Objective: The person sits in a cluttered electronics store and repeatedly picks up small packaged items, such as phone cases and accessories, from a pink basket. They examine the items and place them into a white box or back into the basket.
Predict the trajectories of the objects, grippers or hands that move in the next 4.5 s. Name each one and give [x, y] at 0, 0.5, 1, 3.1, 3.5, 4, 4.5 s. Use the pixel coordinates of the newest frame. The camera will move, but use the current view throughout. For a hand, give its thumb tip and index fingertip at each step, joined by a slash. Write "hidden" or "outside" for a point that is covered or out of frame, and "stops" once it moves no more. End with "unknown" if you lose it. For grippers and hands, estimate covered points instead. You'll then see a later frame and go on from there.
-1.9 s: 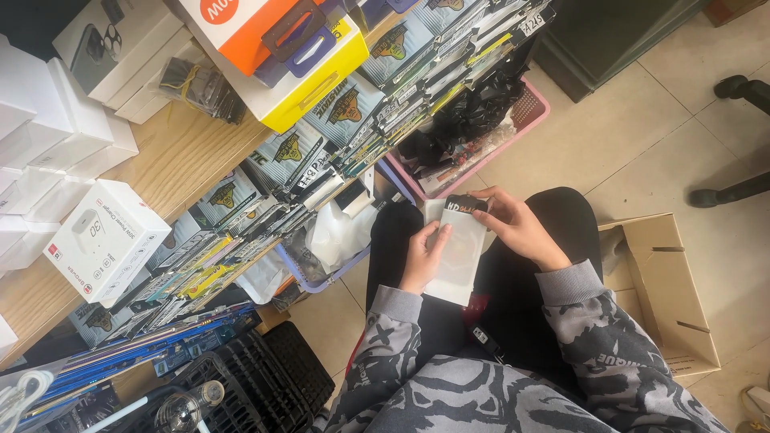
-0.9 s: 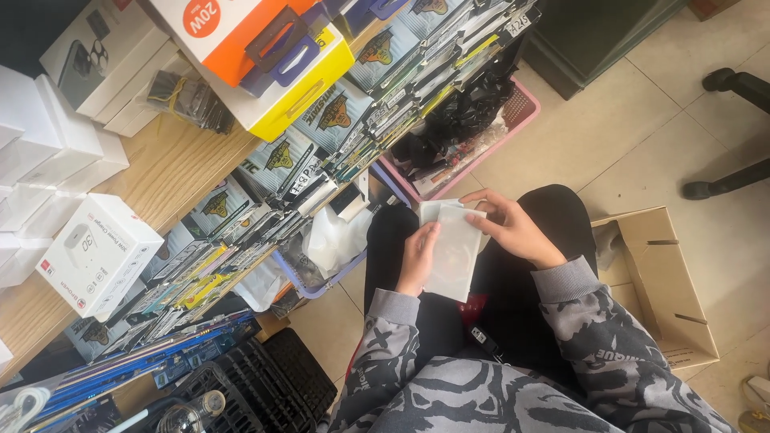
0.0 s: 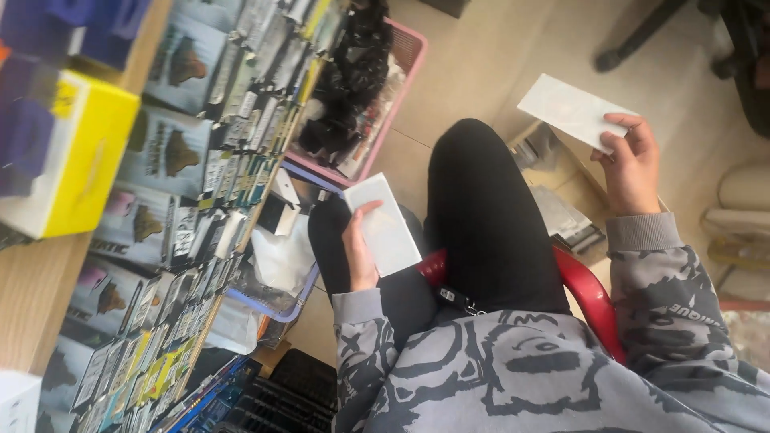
white sleeve with screen protector inside: [576, 113] [554, 210] [552, 210] hidden hidden hidden hidden
bunch of white paper sleeves: [383, 225] [392, 222] [392, 221] [364, 242] [355, 241] [347, 234] [344, 231]
left hand: [357, 213]/[382, 207] [373, 209]/[397, 199] [374, 206]/[398, 198] [344, 230]/[369, 218] [333, 233]/[355, 220] [321, 227]/[342, 212] [316, 224]/[338, 210]
right hand: [604, 138]/[605, 123] [567, 216]/[568, 207] [543, 221]/[549, 211] unknown

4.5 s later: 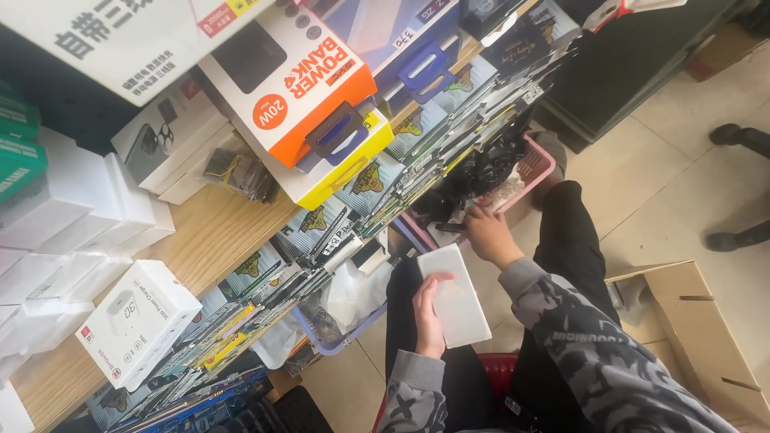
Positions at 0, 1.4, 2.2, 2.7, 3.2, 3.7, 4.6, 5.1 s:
bunch of white paper sleeves: [455, 296] [457, 313] [460, 316] [461, 313] [471, 312] [467, 306] [487, 315] [487, 308]
left hand: [433, 278]/[455, 275] [437, 302]/[455, 299] [439, 303]/[460, 302] [441, 303]/[457, 298] [453, 300]/[474, 301] [449, 294]/[468, 293] [486, 300]/[483, 282] [482, 294]/[490, 289]
right hand: [469, 233]/[467, 226] outside outside [506, 227]/[501, 225] [458, 226]/[456, 214] [470, 219]/[466, 205] [499, 278]/[494, 265] [511, 264]/[500, 257]

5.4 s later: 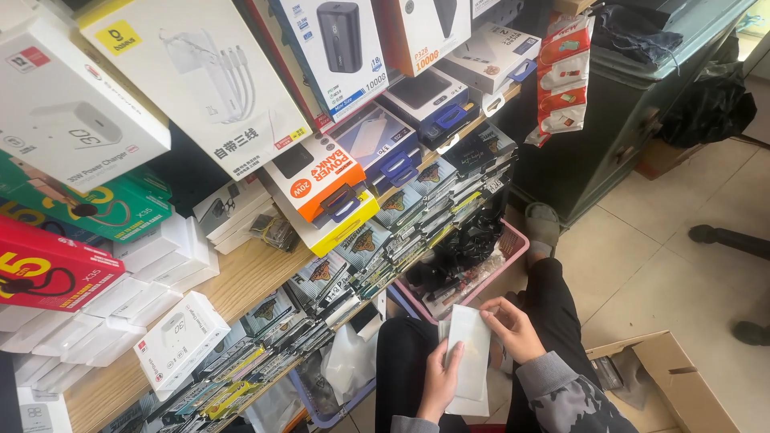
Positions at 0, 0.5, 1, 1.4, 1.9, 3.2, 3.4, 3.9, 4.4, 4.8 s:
black screen protector with gold logo: hidden hidden hidden [482, 309] [482, 301] [475, 313] [465, 306] [475, 311] [474, 309] [479, 314]
left hand: [461, 343]/[470, 343] [473, 349]/[474, 343] [474, 348]/[475, 345] [474, 348]/[476, 343] [470, 346]/[474, 338] [453, 340]/[463, 340] [446, 337]/[454, 335] [454, 341]/[463, 340] [452, 340]/[460, 340] [458, 344]/[466, 347]
right hand: [483, 313]/[479, 313] [489, 305]/[484, 317] [478, 320]/[474, 327] [486, 309]/[479, 309] [489, 306]/[479, 305] [487, 306]/[483, 277] [470, 329]/[454, 308] [479, 315]/[469, 289] [466, 345]/[448, 321] [482, 312]/[476, 285]

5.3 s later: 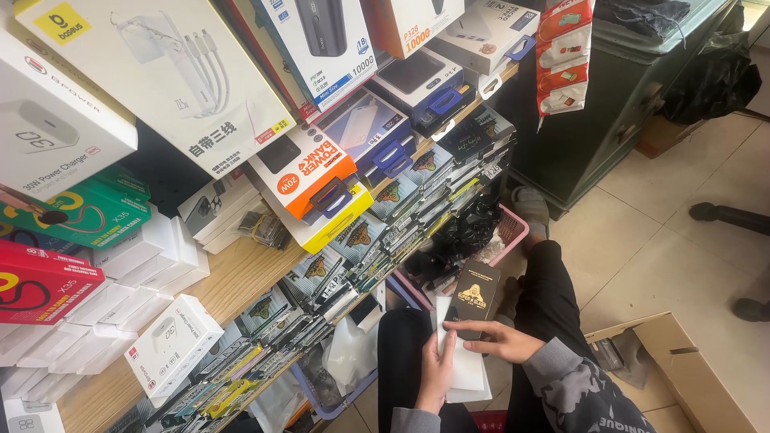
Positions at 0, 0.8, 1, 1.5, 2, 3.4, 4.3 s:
right hand: [465, 345]/[444, 326] [465, 344]/[445, 325] [466, 336]/[448, 321] [475, 314]/[468, 280] [470, 322]/[455, 304] [483, 297]/[480, 268] [479, 304]/[470, 280]

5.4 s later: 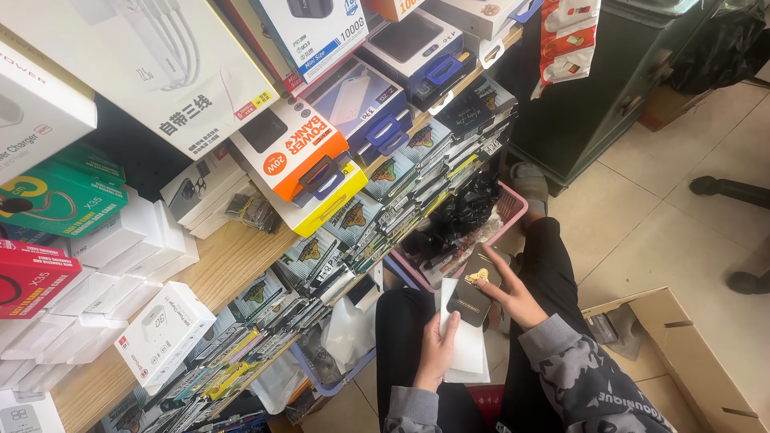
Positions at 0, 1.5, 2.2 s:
black screen protector with gold logo: [478, 284] [467, 278] [458, 276]
left hand: [456, 315]/[463, 314] [447, 312]/[452, 303] [440, 309]/[449, 307]
right hand: [480, 281]/[482, 245] [466, 310]/[449, 300] [465, 311]/[448, 298]

